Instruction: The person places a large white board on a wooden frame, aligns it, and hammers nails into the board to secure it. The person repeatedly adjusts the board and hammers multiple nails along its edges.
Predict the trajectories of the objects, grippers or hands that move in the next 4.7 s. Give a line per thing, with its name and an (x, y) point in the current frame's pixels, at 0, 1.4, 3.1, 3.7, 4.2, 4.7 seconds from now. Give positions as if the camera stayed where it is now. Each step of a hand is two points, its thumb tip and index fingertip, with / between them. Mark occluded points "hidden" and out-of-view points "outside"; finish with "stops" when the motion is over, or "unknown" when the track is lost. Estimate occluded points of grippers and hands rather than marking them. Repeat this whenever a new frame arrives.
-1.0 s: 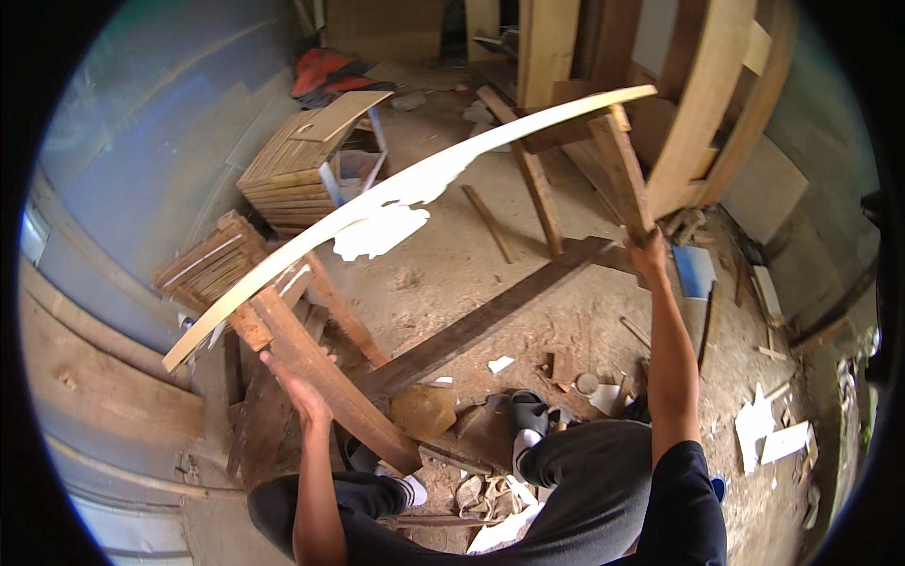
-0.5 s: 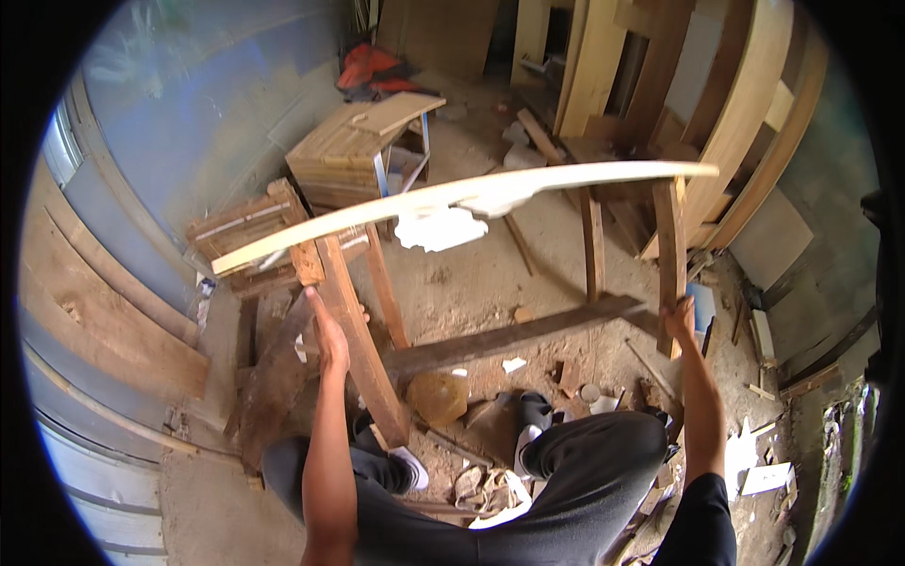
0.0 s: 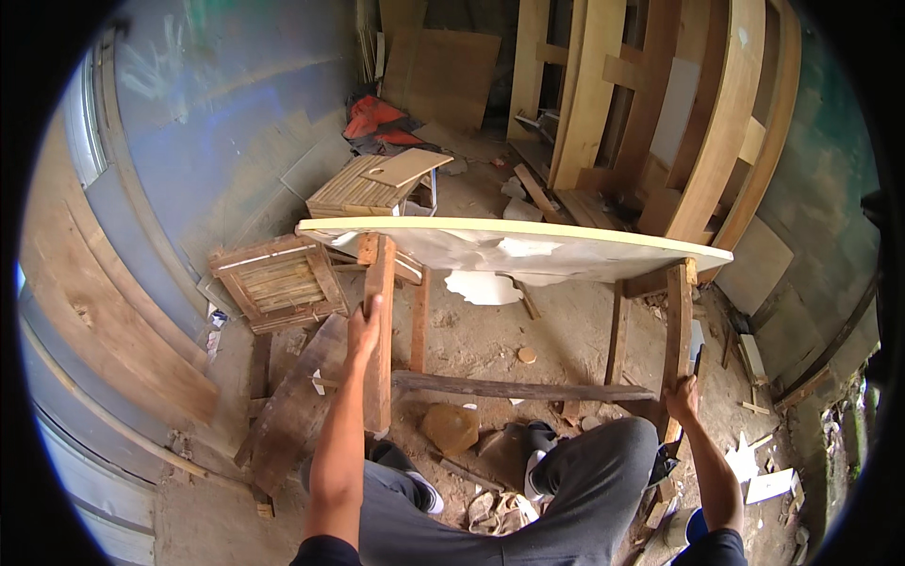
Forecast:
left hand: (377, 294)/(371, 301) (397, 327)/(371, 301) (473, 376)/(482, 357) (391, 374)/(388, 375) (412, 380)/(418, 364) (487, 406)/(487, 403)
right hand: (666, 388)/(682, 380) (648, 336)/(667, 313) (601, 468)/(607, 473) (590, 416)/(587, 412) (471, 392)/(468, 378) (500, 451)/(505, 445)

